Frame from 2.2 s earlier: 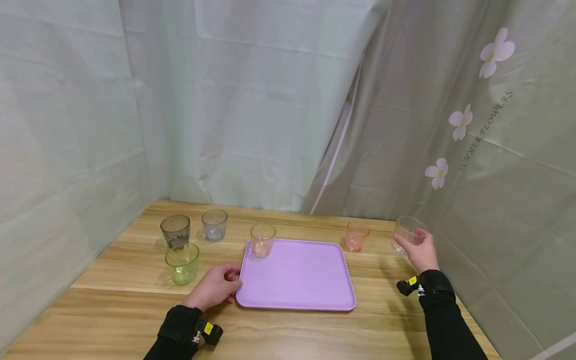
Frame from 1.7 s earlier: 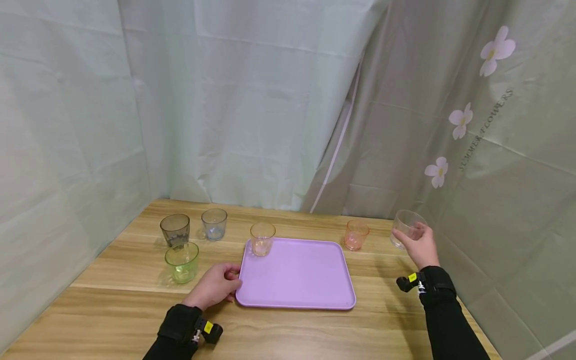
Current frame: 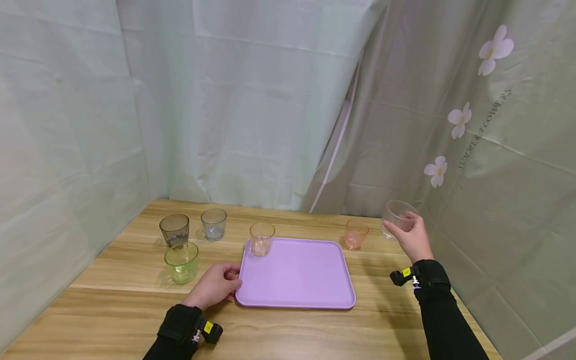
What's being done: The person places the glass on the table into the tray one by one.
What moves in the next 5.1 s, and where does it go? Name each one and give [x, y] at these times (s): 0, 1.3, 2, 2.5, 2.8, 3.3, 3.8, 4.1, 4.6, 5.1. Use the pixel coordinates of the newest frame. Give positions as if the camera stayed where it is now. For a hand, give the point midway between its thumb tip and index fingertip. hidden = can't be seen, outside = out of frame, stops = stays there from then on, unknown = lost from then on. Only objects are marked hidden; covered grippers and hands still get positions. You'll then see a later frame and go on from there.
clear colorless glass: [397, 220] [383, 215] [372, 216] [364, 217] [358, 218] [351, 219] [346, 219] [343, 219] [337, 220] [332, 223]
right hand: [388, 218] [373, 212] [362, 214] [354, 216] [348, 216] [342, 216] [337, 217] [333, 217] [327, 218] [321, 221]

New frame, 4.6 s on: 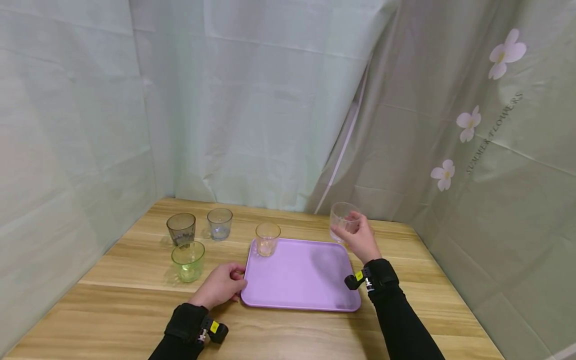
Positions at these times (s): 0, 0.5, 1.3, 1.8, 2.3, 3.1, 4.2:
clear colorless glass: [343, 222] [338, 225] [326, 230] [319, 232] [310, 234] [303, 238] [300, 241]
right hand: [333, 220] [326, 223] [314, 228] [306, 231] [299, 234] [292, 239] [290, 241]

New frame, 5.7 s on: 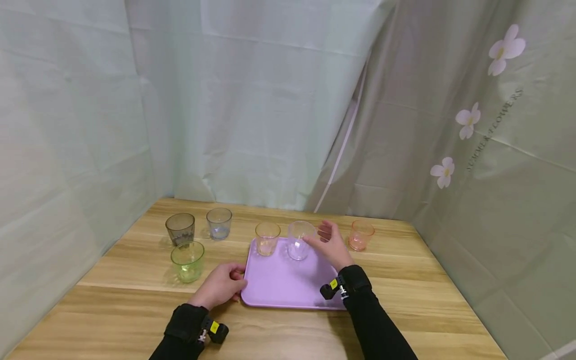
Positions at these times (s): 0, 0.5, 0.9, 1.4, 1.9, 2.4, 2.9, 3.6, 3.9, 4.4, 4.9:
right hand: [305, 230] [315, 225] [324, 220] [341, 214] [359, 211] [363, 216] [360, 222] [352, 227] [351, 229] stops

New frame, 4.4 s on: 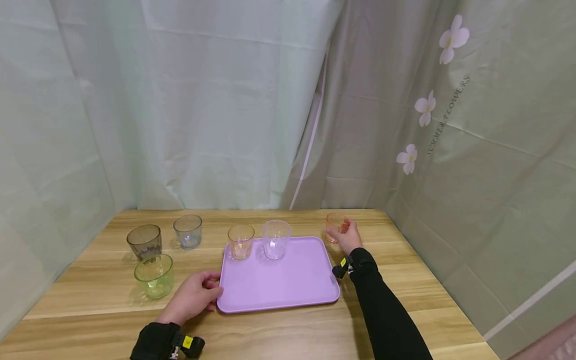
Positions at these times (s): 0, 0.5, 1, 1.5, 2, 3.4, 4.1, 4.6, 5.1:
pink glass: [336, 228] [336, 228] [339, 227] [341, 226] [339, 225] [325, 226] [316, 232] [310, 237] [308, 238]
right hand: [327, 225] [327, 225] [330, 224] [333, 224] [330, 222] [316, 224] [308, 230] [302, 235] [300, 238]

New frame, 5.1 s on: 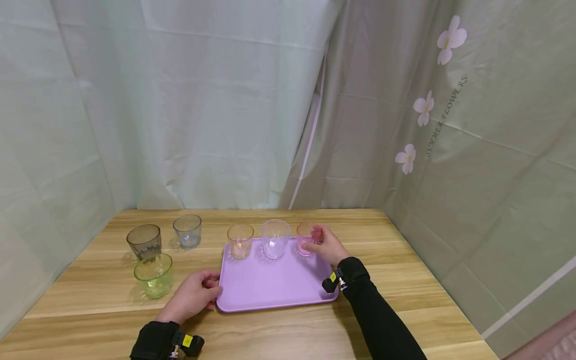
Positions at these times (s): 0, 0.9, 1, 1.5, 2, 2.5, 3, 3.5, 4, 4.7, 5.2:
left hand: [211, 283] [211, 283] [211, 283] [211, 283] [210, 283] [202, 282] [163, 252] [139, 254] [142, 265] [151, 270] [160, 266]
right hand: [299, 237] [304, 238] [307, 238] [323, 252] [321, 272] stops

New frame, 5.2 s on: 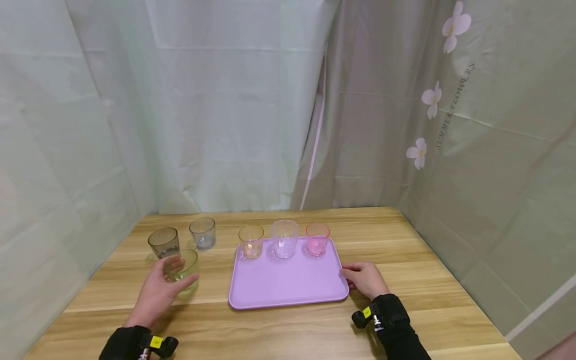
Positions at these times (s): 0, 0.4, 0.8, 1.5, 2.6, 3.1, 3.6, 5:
green glass: [181, 271] [191, 265] [200, 262] [221, 260] [258, 262] [272, 264] [284, 264] [316, 263]
left hand: [176, 265] [189, 261] [199, 260] [220, 258] [257, 261] [268, 264] [280, 264] [311, 263]

